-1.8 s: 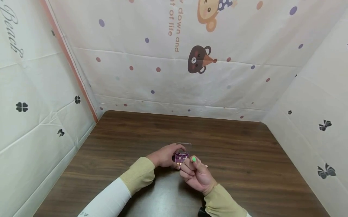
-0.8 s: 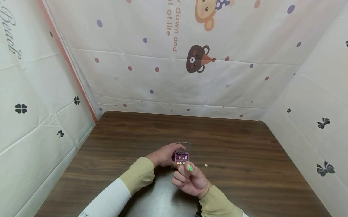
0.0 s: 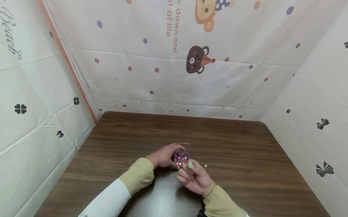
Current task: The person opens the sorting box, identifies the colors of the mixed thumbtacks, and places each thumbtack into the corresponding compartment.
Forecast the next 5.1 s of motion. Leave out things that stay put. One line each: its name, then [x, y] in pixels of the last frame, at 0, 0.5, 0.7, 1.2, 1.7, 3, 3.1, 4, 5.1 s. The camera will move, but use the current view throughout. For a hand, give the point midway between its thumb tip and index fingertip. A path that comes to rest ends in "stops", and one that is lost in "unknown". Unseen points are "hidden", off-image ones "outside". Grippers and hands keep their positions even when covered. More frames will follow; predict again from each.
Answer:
green thumbtack: [191, 166] [192, 160] [192, 158] [186, 157] [186, 159] [186, 164] stops
right hand: [195, 171] [195, 164] [194, 161] [188, 160] [187, 162] [191, 161] [196, 160] [209, 168] [209, 167]

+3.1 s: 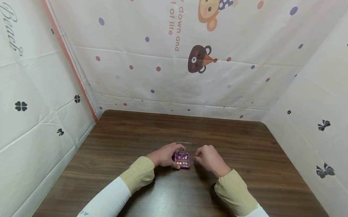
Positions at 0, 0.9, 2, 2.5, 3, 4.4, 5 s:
white thumbtack: [207, 165] [207, 165] hidden hidden hidden [192, 158] [192, 164]
right hand: [197, 160] [210, 167] [210, 167] [210, 167] [209, 167] [195, 159] [195, 168]

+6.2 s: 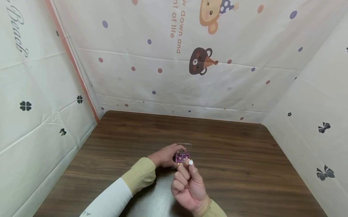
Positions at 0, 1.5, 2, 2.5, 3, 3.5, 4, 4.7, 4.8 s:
white thumbtack: [191, 162] [185, 149] [181, 151] hidden hidden hidden [180, 158] stops
right hand: [193, 168] [186, 151] [182, 154] [178, 158] [180, 160] [180, 159] [187, 145] stops

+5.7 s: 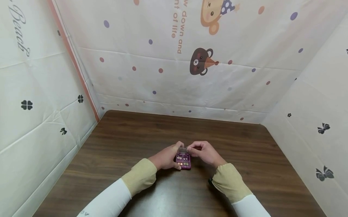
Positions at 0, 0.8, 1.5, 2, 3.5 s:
right hand: [189, 152] [186, 163] stops

